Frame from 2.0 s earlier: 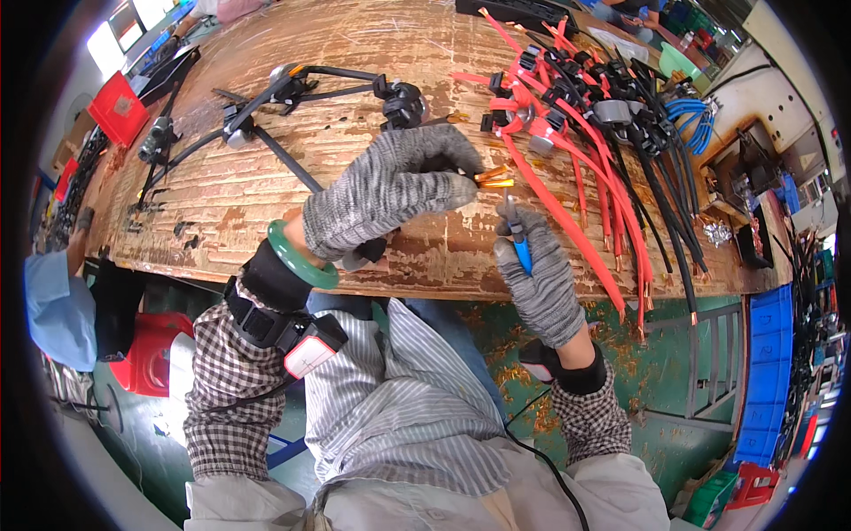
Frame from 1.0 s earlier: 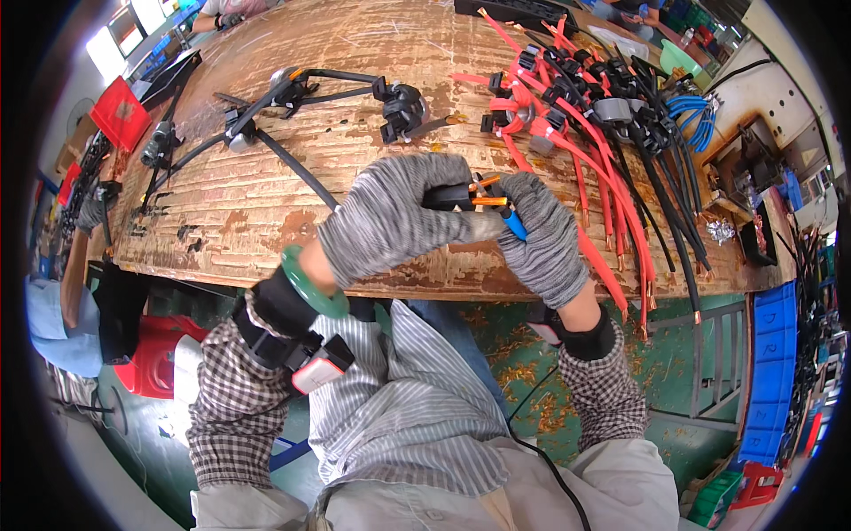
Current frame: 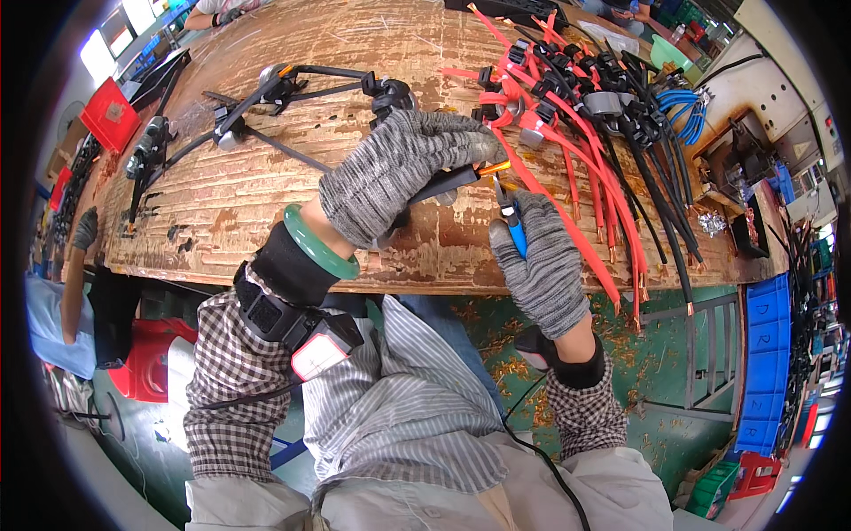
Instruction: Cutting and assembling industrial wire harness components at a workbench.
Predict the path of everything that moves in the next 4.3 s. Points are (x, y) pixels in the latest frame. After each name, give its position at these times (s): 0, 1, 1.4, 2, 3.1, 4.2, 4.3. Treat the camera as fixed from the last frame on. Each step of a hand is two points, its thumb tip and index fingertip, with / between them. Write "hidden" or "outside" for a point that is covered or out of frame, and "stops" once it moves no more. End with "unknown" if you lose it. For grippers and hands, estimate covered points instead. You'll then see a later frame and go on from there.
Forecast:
blue-handled cutting pliers: (512, 223) (501, 233) (517, 213) (514, 228) (493, 211) stops
black cable with metal ring clamp: (366, 196) (382, 202) (386, 203) (389, 196) (391, 190) (347, 183) (332, 177)
left hand: (455, 178)/(491, 154) (484, 151)/(493, 155) (487, 147)/(492, 148) (507, 182)/(485, 168) (454, 224)/(483, 201) (452, 177)/(460, 144) (444, 149)/(452, 115)
right hand: (497, 230)/(514, 197) (483, 253)/(485, 243) (510, 221)/(524, 193) (497, 227)/(515, 198) (551, 202)/(544, 179) (572, 230)/(553, 248) (580, 232)/(560, 250)

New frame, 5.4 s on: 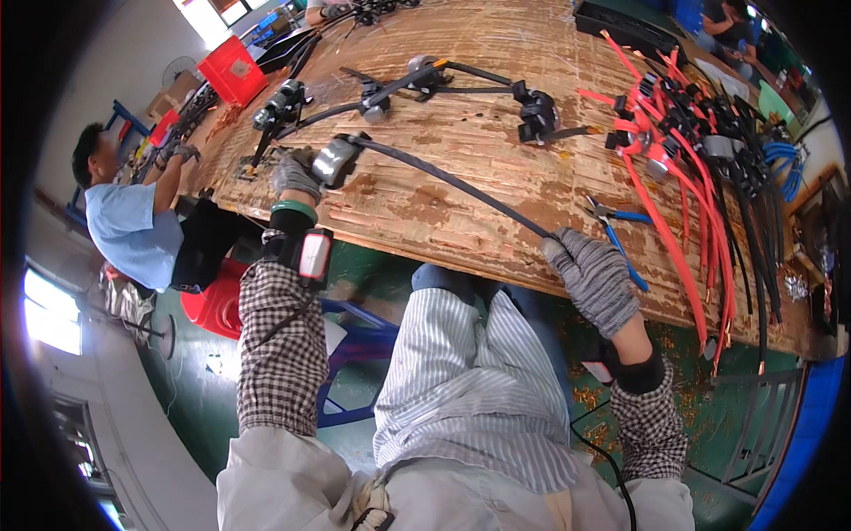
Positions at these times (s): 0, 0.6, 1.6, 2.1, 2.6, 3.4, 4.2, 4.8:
blue-handled cutting pliers: (614, 228) (611, 219) (656, 203) (627, 242) (613, 252) (599, 260) (591, 258) (587, 272)
black cable with metal ring clamp: (432, 173) (444, 187) (463, 181) (457, 177) (455, 184) (450, 182) (439, 189) (434, 212)
left hand: (294, 137)/(298, 151) (538, 239)/(546, 222) (571, 228)/(568, 226) (570, 215)/(563, 219) (565, 222)/(558, 228) (548, 242)/(554, 230) (552, 221)/(555, 223) (556, 240)/(559, 238)
right hand: (548, 249)/(558, 239) (614, 229)/(626, 226) (654, 228)/(656, 218) (618, 251)/(636, 227) (613, 269)/(621, 224) (603, 268)/(600, 219) (576, 276)/(579, 234) (571, 292)/(571, 272)

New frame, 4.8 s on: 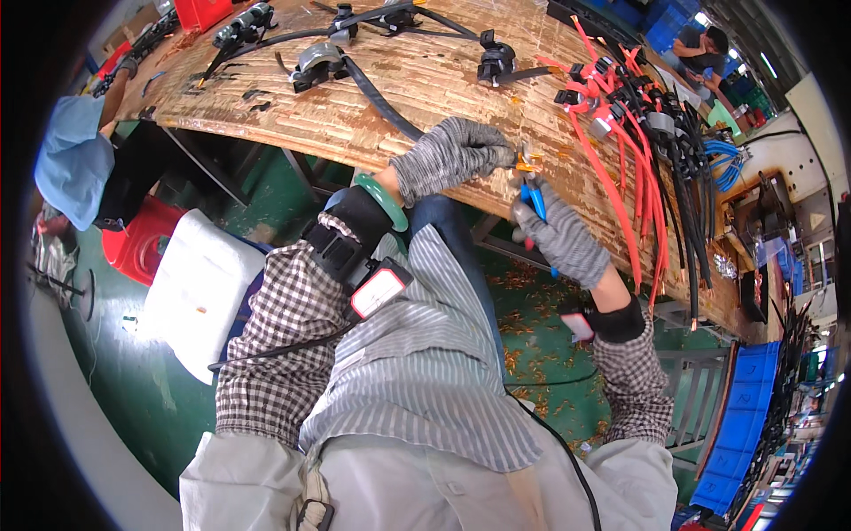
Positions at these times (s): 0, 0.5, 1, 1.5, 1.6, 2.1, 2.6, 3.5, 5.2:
blue-handled cutting pliers: (532, 195) (516, 220) (519, 215) (532, 211) (531, 208) (597, 175) (546, 209) (577, 202) (534, 216)
black cable with metal ring clamp: (392, 115) (384, 120) (398, 119) (404, 120) (404, 120) (403, 111) (407, 109) (413, 126) (428, 107)
left hand: (509, 153)/(509, 158) (492, 171)/(492, 173) (492, 176)/(491, 175) (529, 208)/(497, 189) (529, 206)/(499, 188) (520, 201)/(500, 172) (507, 166)/(516, 140) (509, 188)/(514, 178) (525, 157)/(528, 148)
right hand: (517, 208)/(516, 195) (505, 230)/(510, 198) (507, 224)/(497, 221) (516, 219)/(531, 184) (512, 213)/(529, 178) (586, 169)/(581, 162) (535, 209)/(558, 186) (594, 215)/(592, 170) (533, 226)/(501, 223)

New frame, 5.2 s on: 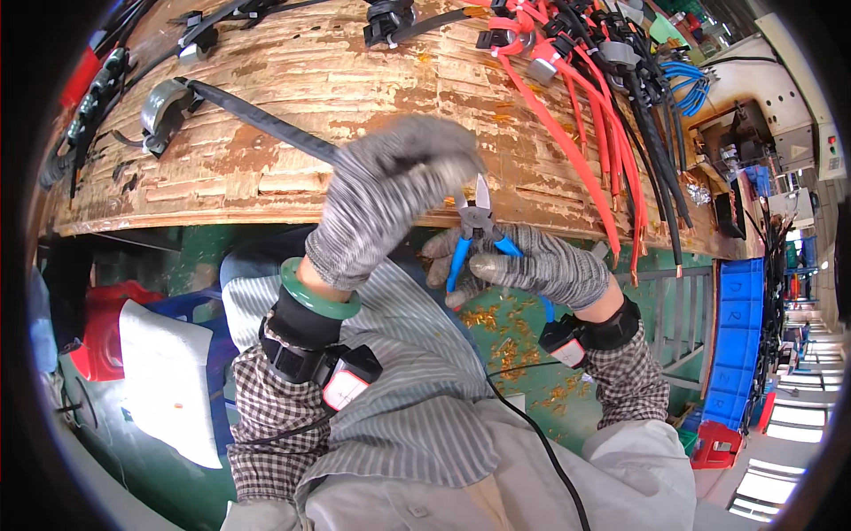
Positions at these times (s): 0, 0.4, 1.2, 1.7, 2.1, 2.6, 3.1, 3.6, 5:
blue-handled cutting pliers: (481, 239) (584, 157) (530, 180) (509, 134) (501, 92) (490, 96) (470, 87) (480, 153) (460, 127)
black cable with metal ring clamp: (286, 133) (293, 132) (297, 119) (290, 111) (280, 123) (285, 114) (269, 107) (278, 101) (259, 136)
left hand: (451, 165)/(453, 139) (423, 208)/(432, 176) (430, 188)/(434, 174) (428, 177)/(432, 158) (421, 186)/(424, 171) (424, 178)/(427, 157) (401, 144)/(399, 140) (410, 123)/(408, 123) (394, 123)/(390, 114)
right hand: (483, 264)/(439, 250) (562, 156)/(548, 141) (511, 205)/(532, 158) (448, 172)/(468, 141) (452, 118)/(443, 106) (440, 130)/(435, 123) (437, 116)/(436, 113) (491, 174)/(516, 114) (467, 141)/(496, 101)

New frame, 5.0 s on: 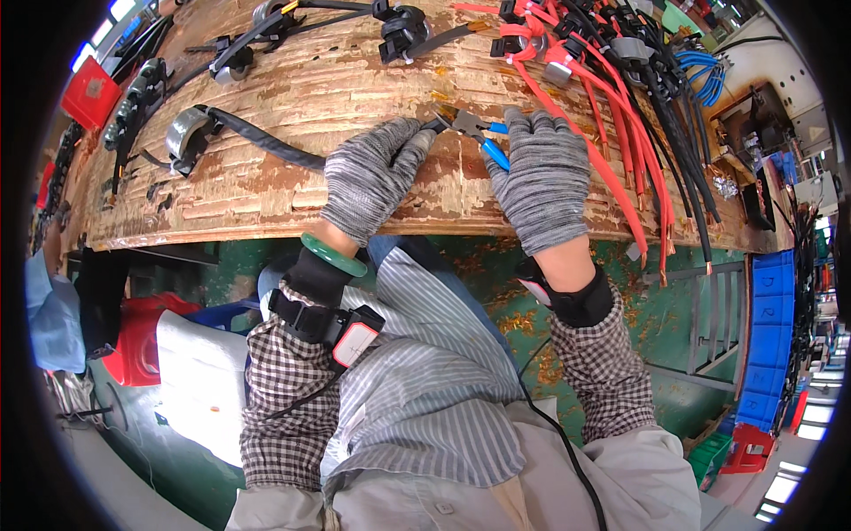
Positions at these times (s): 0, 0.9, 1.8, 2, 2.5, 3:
blue-handled cutting pliers: (484, 137) (560, 136) (469, 146) (548, 122) (517, 125) (487, 130)
left hand: (421, 136)/(416, 128) (417, 135)/(419, 139) (403, 138)/(417, 156) (412, 140)/(417, 157) (424, 162)/(426, 154) (441, 184)/(446, 162)
right hand: (492, 149)/(517, 109) (537, 142)/(539, 149) (462, 152)/(490, 127) (490, 132)/(512, 130) (484, 122)/(499, 86) (475, 174)/(494, 188)

